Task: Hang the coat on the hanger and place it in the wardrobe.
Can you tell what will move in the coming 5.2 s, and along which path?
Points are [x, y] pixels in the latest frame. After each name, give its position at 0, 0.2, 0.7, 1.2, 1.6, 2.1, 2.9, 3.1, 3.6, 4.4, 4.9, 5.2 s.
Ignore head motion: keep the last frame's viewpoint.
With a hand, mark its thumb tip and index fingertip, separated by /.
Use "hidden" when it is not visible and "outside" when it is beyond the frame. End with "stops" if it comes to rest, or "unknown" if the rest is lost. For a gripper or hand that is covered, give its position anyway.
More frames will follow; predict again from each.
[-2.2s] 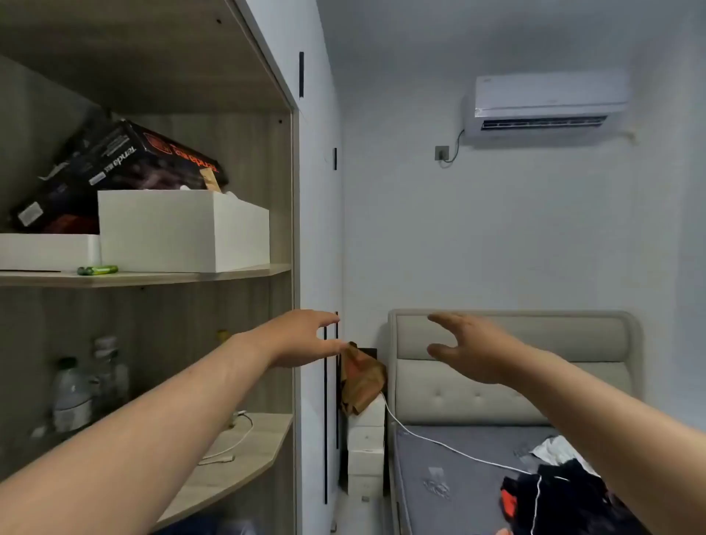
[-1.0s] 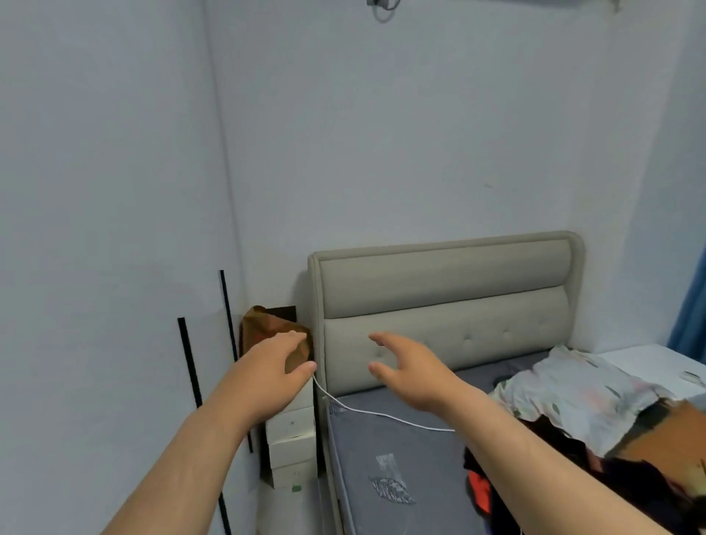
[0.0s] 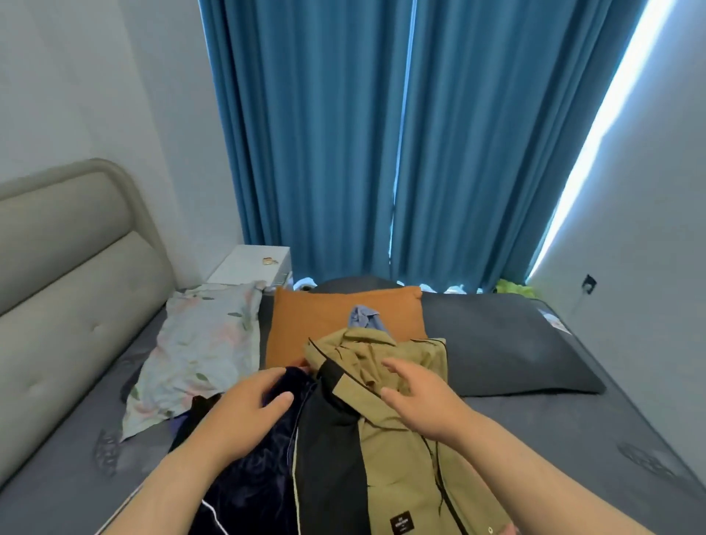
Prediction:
khaki and black jacket: [381, 452] [381, 452] [374, 441] [380, 452] outside outside outside outside hidden hidden hidden hidden
left hand: [292, 392]/[295, 366] [332, 406]/[326, 381] [346, 404]/[323, 385] [356, 420]/[357, 401] outside [331, 510]/[319, 492] [262, 471]/[264, 447] [223, 437]/[245, 415] unknown
right hand: [380, 386]/[380, 353] [394, 403]/[396, 376] [406, 407]/[425, 392] [399, 473]/[392, 470] outside [368, 496]/[382, 504] [341, 455]/[339, 435] [254, 441]/[285, 442] unknown

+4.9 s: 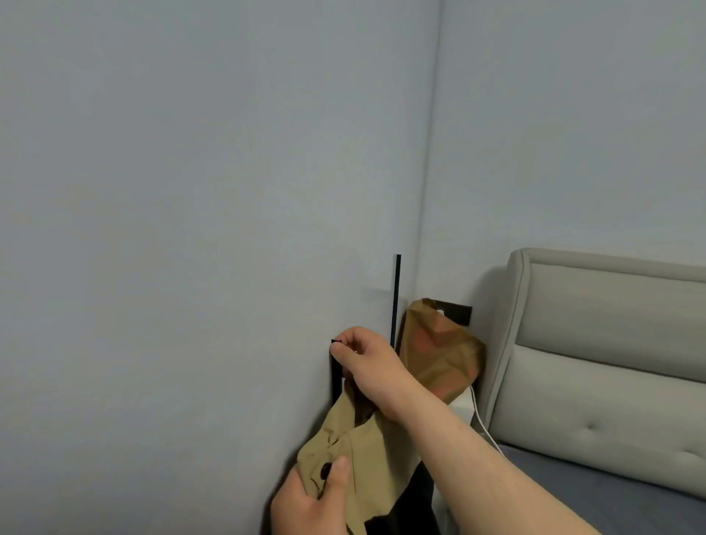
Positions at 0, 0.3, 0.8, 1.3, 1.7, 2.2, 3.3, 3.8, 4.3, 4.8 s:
khaki and black jacket: [373, 469] [405, 494] [462, 473] [456, 447] [437, 435] [411, 408] [381, 376] [395, 389] [478, 504] outside
pink plastic hanger: hidden hidden hidden hidden hidden hidden [335, 285] [382, 286] [483, 325] outside
white wardrobe door with black handle: [362, 243] [398, 257] [481, 250] [487, 239] [485, 236] [477, 255] stops
left hand: [343, 456]/[337, 443] [356, 456]/[360, 449] [415, 420]/[422, 416] [416, 387]/[418, 377] [410, 375]/[414, 369] [385, 379]/[385, 371] [364, 368]/[357, 358] [377, 364]/[376, 355] [462, 386]/[485, 384] outside
right hand: [333, 345]/[334, 354] [361, 368]/[379, 367] [515, 349]/[519, 332] [559, 330]/[551, 317] [536, 333]/[538, 317] [399, 319]/[393, 317] [360, 303]/[352, 305] [420, 338]/[413, 341] [474, 427]/[467, 404] outside

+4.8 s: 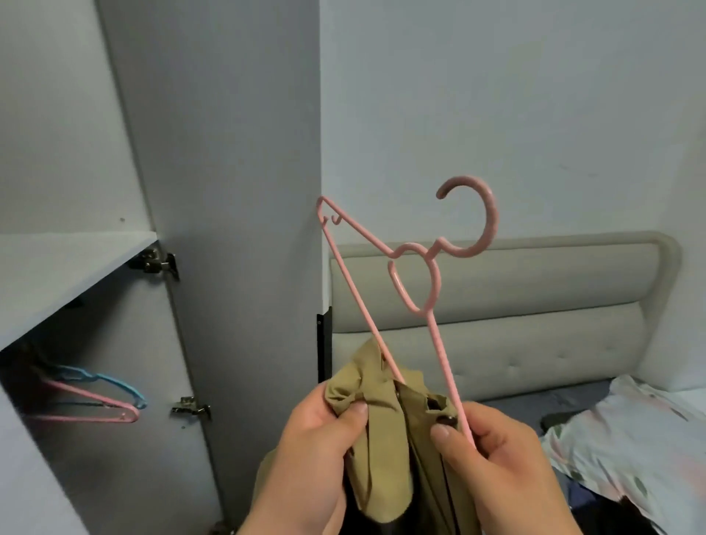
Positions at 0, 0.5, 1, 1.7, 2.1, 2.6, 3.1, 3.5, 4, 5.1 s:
khaki and black jacket: [392, 469] [568, 418] [654, 362] outside outside outside outside outside outside outside
pink plastic hanger: [406, 309] [664, 297] outside outside outside outside outside outside outside outside
left hand: [382, 409]/[389, 382] [514, 335]/[494, 312] [516, 191]/[525, 201] [648, 136]/[674, 149] outside outside outside outside outside outside
right hand: [429, 437]/[418, 439] outside outside outside unknown

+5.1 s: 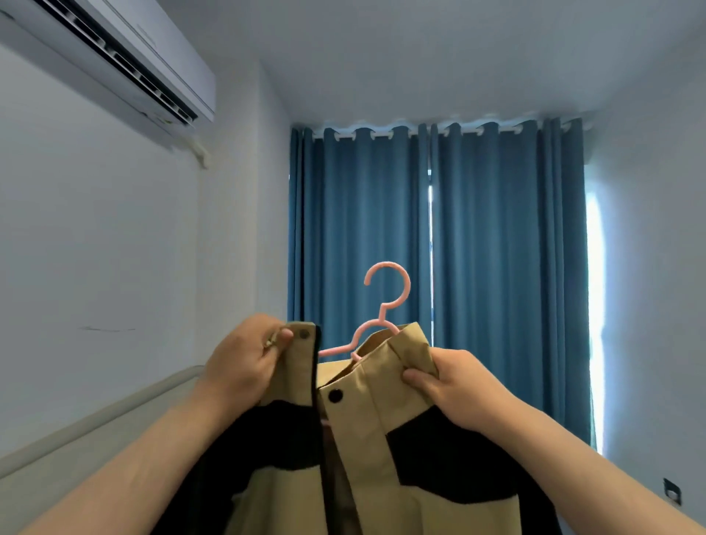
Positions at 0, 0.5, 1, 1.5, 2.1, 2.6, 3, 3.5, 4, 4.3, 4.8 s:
khaki and black jacket: [347, 469] [359, 472] [374, 476] [386, 461] [385, 466] [389, 459] [402, 473] outside outside outside outside
pink plastic hanger: [370, 347] [371, 369] [394, 370] [398, 365] [403, 364] [415, 326] [411, 358] [491, 466] outside outside outside
left hand: [292, 325]/[287, 346] [279, 349]/[286, 347] [276, 396]/[303, 431] [299, 348]/[284, 334] [298, 379]/[288, 395] [334, 327]/[309, 334] [340, 363]/[310, 374] [431, 457]/[399, 470] outside outside outside
right hand: [403, 370]/[404, 378] [410, 372]/[407, 378] [433, 376]/[434, 387] [433, 377]/[434, 386] [436, 385]/[438, 393] [445, 355]/[446, 371] [453, 373]/[448, 391] [534, 503]/[557, 526] outside outside outside

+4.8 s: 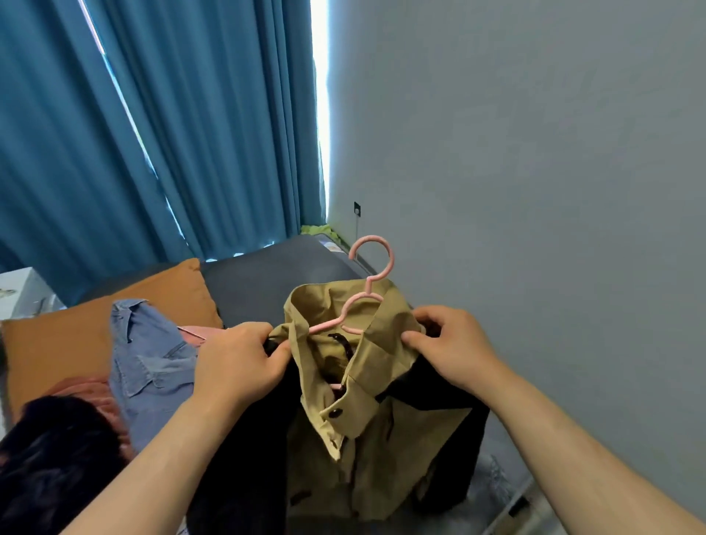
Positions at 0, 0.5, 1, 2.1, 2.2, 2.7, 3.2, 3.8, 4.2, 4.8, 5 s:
khaki and black jacket: [353, 436] [432, 414] [398, 403] [370, 361] [370, 358] [372, 367] [384, 378] [394, 402] stops
pink plastic hanger: [355, 320] [422, 312] [381, 332] [360, 305] stops
left hand: [295, 333]/[266, 359] [364, 331]/[337, 354] [355, 349]/[342, 363] [342, 316]/[330, 326] [342, 315]/[331, 324] [343, 315]/[331, 323] [405, 426]/[394, 415] [419, 465]/[390, 437] [417, 477]/[408, 472] [430, 485]/[394, 461] [432, 486]/[395, 467]
right hand: [401, 335]/[397, 331] [462, 329]/[464, 334] [404, 343]/[409, 349] [373, 312]/[378, 317] [374, 313]/[377, 313] [372, 361]/[375, 345] [386, 369]/[385, 368] [431, 423]/[432, 422] [409, 456]/[406, 443] [412, 427]/[411, 432] [404, 386]/[400, 390]

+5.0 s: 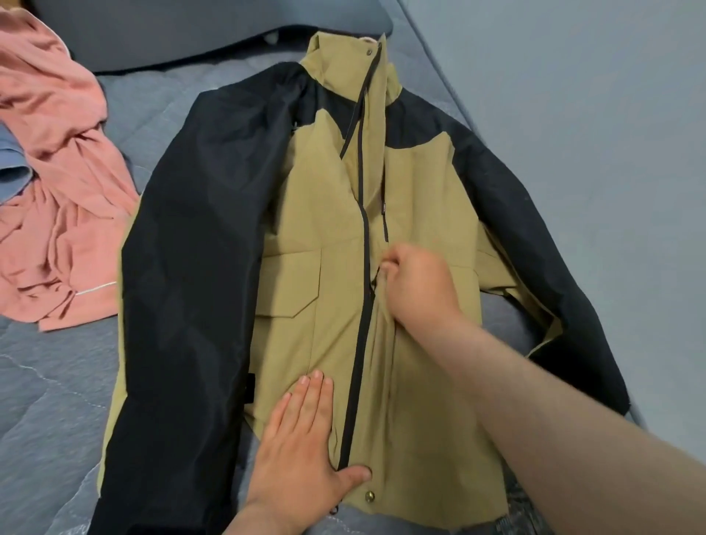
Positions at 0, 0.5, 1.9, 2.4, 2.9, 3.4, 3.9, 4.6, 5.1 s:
khaki and black jacket: [353, 281] [358, 278] [361, 269] [355, 263] [358, 261] [360, 227] [357, 204] [356, 173] [356, 147]
left hand: [374, 478]/[320, 397] [382, 292]/[341, 230] [378, 305]/[334, 243] [381, 318]/[331, 264] [381, 317]/[331, 269] [375, 215]/[332, 163] [369, 237]/[330, 194] [367, 162]/[333, 128] [366, 170]/[336, 128]
right hand: [391, 258]/[380, 264] [371, 268]/[375, 265] [367, 274]/[362, 281] [361, 238]/[363, 243] [368, 186]/[370, 190] [370, 186]/[372, 189] [371, 116]/[368, 119] [367, 90]/[369, 97] [358, 45]/[370, 71]

